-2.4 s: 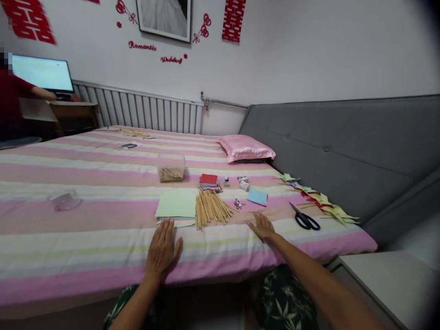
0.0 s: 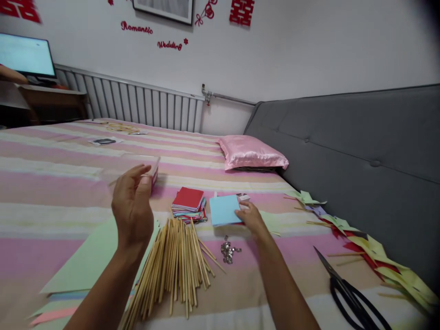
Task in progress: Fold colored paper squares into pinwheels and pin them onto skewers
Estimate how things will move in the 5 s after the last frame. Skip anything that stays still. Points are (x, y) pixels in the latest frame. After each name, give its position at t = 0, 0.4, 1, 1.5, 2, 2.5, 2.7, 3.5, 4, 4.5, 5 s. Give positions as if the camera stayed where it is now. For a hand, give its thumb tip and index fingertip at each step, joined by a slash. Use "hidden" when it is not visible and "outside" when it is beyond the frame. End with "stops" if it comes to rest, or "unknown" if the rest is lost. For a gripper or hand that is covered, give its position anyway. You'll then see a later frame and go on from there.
light blue paper square (pinwheel): (225, 210) (224, 222) (223, 222) (224, 221) (226, 215) (193, 228) (191, 228) (202, 235) (205, 236) stops
small stack of lavender and red paper squares: (225, 214) (224, 222) (221, 224) (220, 223) (217, 221) (217, 221) (217, 221) (217, 221) hidden hidden hidden
right hand: (236, 211)/(239, 204) (232, 227)/(231, 214) (223, 234)/(222, 220) (223, 231)/(222, 220) (234, 213)/(231, 213) (213, 232)/(204, 238) (212, 235)/(202, 241) (212, 238)/(212, 243) (210, 234)/(215, 239) (212, 232)/(218, 237) (212, 234)/(216, 234)

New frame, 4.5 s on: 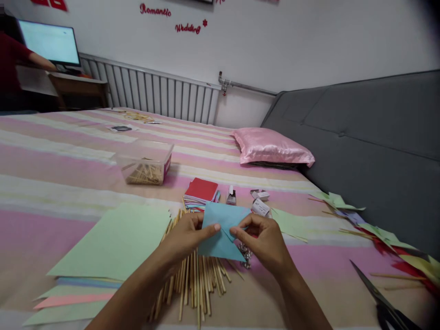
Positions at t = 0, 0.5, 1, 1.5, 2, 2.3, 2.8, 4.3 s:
left hand: (228, 229)/(229, 228) (227, 237)/(227, 231) (227, 226)/(227, 215) (224, 218)/(226, 212) (223, 218)/(225, 216) (225, 219)/(227, 212) (228, 229)/(225, 216) (226, 230)/(223, 223)
right hand: (231, 229)/(237, 235) (231, 231)/(235, 231) (234, 224)/(241, 200) (236, 222)/(243, 204) (235, 224)/(231, 219) (235, 225)/(229, 221) (235, 225)/(229, 221) (237, 222)/(243, 200)

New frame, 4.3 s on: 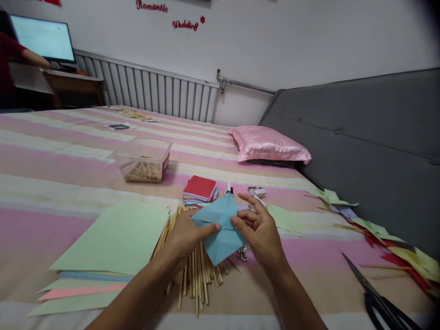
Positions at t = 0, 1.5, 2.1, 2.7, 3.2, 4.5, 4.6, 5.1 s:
light blue paper square (pinwheel): (221, 226) (210, 215) (215, 213) (213, 214) (221, 219) (222, 229) (222, 229) (206, 216)
left hand: (223, 225)/(219, 218) (213, 214)/(207, 209) (218, 216)/(213, 210) (217, 214)/(213, 208) (227, 220)/(221, 215) (224, 225)/(224, 218) (224, 225)/(225, 217) (209, 209)/(206, 205)
right hand: (233, 217)/(239, 196) (221, 232)/(218, 231) (225, 221)/(227, 226) (222, 223)/(245, 203) (229, 216)/(227, 218) (235, 219)/(236, 228) (235, 217)/(235, 226) (226, 240)/(215, 225)

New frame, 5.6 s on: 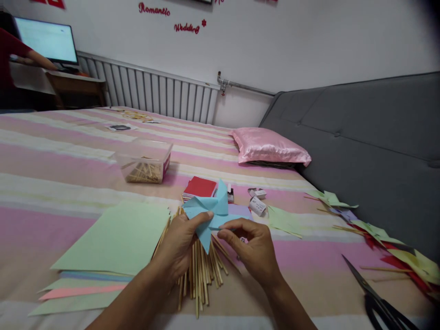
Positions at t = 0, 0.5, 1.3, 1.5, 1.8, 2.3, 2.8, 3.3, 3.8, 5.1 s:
light blue paper square (pinwheel): (212, 214) (220, 215) (220, 215) (220, 215) (225, 220) (231, 227) (230, 235) (215, 223) (208, 218) (219, 216)
left hand: (215, 211)/(213, 211) (221, 213)/(220, 212) (221, 214)/(221, 210) (220, 213)/(222, 209) (226, 218)/(225, 216) (223, 214)/(229, 223) (231, 241)/(223, 239) (218, 221)/(215, 224) (209, 213)/(208, 213) (223, 220)/(223, 224)
right hand: (219, 231)/(218, 232) (226, 222)/(230, 229) (227, 222)/(236, 216) (226, 222)/(236, 206) (227, 221)/(228, 223) (234, 225)/(237, 227) (233, 238)/(243, 243) (230, 228)/(237, 210) (216, 241)/(208, 234) (224, 222)/(226, 230)

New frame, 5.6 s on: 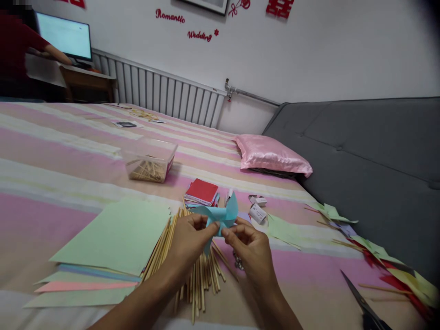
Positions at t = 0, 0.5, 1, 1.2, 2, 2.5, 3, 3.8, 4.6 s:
left hand: (222, 225)/(219, 230) (213, 217)/(214, 219) (216, 217)/(215, 219) stops
right hand: (224, 230)/(226, 237) (253, 247)/(248, 242) (246, 251)/(238, 248) (241, 247)/(236, 246) (247, 242)/(236, 236) (253, 243)/(242, 233) (247, 245)/(243, 249) (250, 248)/(242, 248) (249, 240)/(242, 241)

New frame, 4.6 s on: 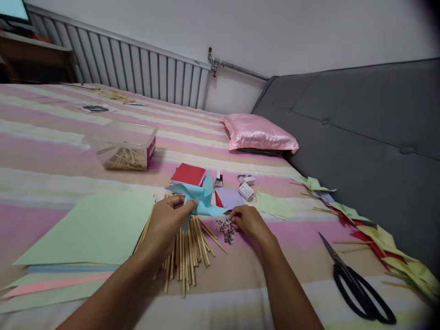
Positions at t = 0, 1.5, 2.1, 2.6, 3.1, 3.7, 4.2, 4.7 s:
light blue paper square (pinwheel): (199, 199) (208, 207) (209, 208) (209, 208) (209, 208) (210, 208) (212, 211) (216, 211)
silver thumbtack: (230, 218) (210, 218) (211, 215) (211, 214) (211, 214) (210, 217) hidden hidden
left hand: (198, 201)/(199, 204) (209, 212)/(208, 215) (214, 216)/(213, 214) (213, 216)/(213, 216) (212, 216)/(210, 220) (211, 218)/(208, 221) (208, 218)/(211, 219) (214, 219)/(214, 223)
right hand: (236, 219)/(229, 220) (216, 220)/(211, 224) (215, 216)/(212, 216) (215, 215)/(212, 218) (216, 214)/(214, 218) (213, 214)/(215, 197) (211, 215)/(207, 206) (214, 213)/(211, 207)

